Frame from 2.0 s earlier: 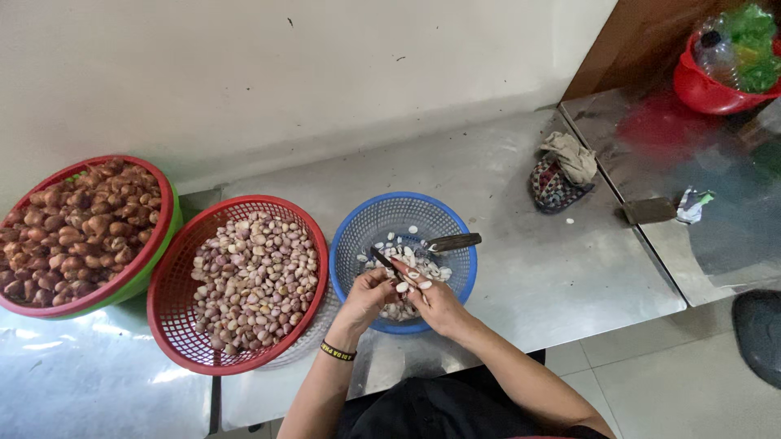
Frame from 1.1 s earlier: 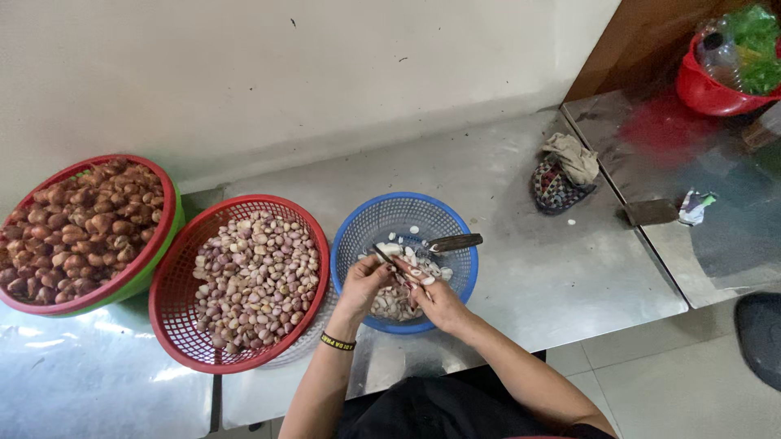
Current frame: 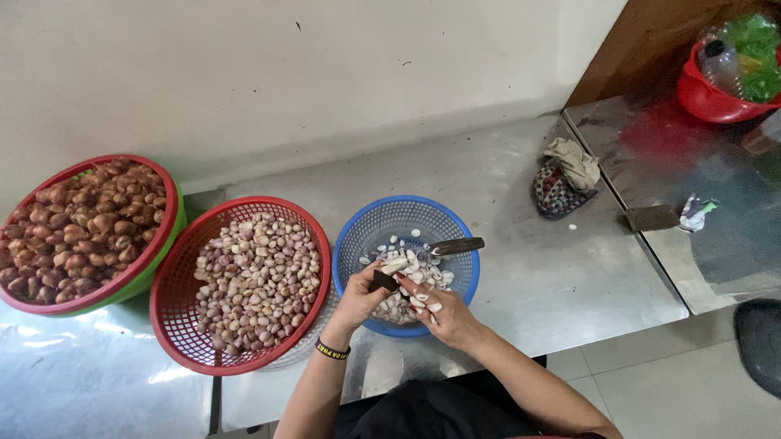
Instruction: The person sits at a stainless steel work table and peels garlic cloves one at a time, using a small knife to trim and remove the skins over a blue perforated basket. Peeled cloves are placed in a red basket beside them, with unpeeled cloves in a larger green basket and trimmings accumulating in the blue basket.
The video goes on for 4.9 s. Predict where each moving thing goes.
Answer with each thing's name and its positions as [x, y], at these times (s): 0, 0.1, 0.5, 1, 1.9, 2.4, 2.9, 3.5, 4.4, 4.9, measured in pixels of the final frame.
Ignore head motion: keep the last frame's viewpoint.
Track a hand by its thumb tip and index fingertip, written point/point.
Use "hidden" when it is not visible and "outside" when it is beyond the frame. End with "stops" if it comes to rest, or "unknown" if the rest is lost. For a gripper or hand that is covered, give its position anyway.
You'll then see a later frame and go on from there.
small dark-bladed knife: [400, 290] [400, 288] [412, 284] [410, 285] [414, 287] [412, 287] [424, 297] [421, 288] [427, 271] [418, 259]
pale peeled clove: [388, 271] [388, 267] [391, 268] [387, 271] [389, 269] [392, 270] [394, 271] [403, 274] [370, 265] [400, 267]
left hand: [394, 288]/[403, 268] [394, 285]/[402, 264] [395, 272]/[405, 263] [392, 266]/[399, 257] [399, 266]/[404, 262] [405, 270]/[406, 277] [402, 274]/[405, 278] [414, 274]/[415, 279] [362, 277]/[366, 268] [396, 289]/[405, 278]
right hand: [411, 306]/[401, 277] [413, 304]/[399, 274] [407, 277]/[399, 278] [413, 293]/[399, 268] [415, 287]/[400, 265] [408, 274]/[400, 297] [428, 286]/[423, 315] [428, 282]/[408, 263] [420, 266]/[411, 264] [400, 267]/[407, 227]

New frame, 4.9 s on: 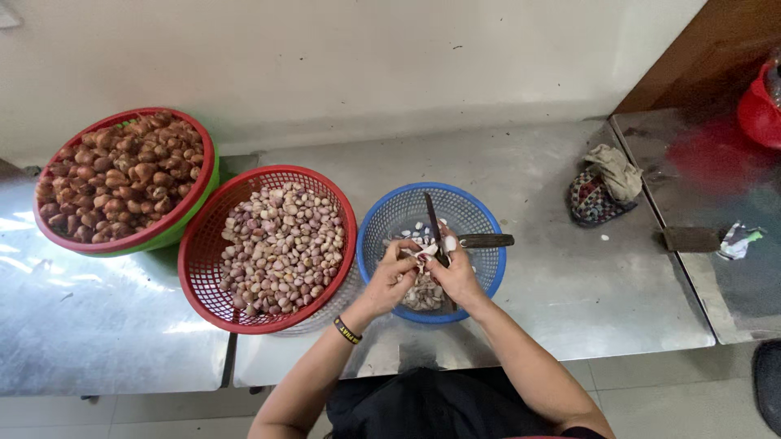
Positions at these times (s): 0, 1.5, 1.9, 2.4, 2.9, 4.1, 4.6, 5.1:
small dark-bladed knife: [441, 248] [452, 269] [423, 272] [425, 276] [422, 272] stops
pale peeled clove: hidden hidden [389, 231] [403, 260] [403, 256] stops
left hand: [415, 274]/[425, 265] [329, 230]/[319, 214] [392, 240]/[398, 228] [412, 263]/[417, 261] [413, 257]/[419, 252] stops
right hand: [421, 254]/[434, 215] [443, 270]/[442, 246] [419, 273]/[411, 244] [428, 291]/[419, 260] [429, 290]/[420, 257] [426, 282]/[422, 253] [428, 281]/[422, 253] [424, 279]/[415, 250]

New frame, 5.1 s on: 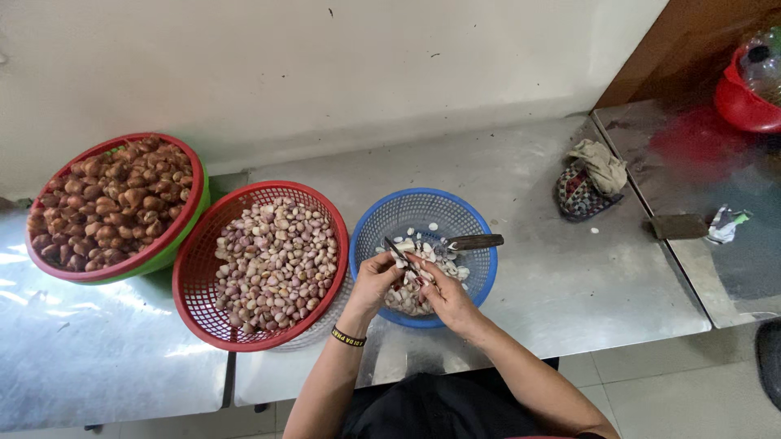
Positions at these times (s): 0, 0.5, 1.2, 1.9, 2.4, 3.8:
small dark-bladed knife: [416, 272] [418, 269] [417, 270] [429, 278] [437, 287] [450, 276]
left hand: [406, 263]/[412, 253] [408, 258]/[413, 251] [414, 266]/[417, 267] [421, 269]/[425, 266] [416, 262]/[423, 261] [308, 264]/[306, 249]
right hand: [420, 285]/[409, 257] [424, 280]/[414, 255] [418, 275]/[408, 252] [428, 276]/[416, 254] [440, 279]/[431, 295] [446, 265]/[440, 243]

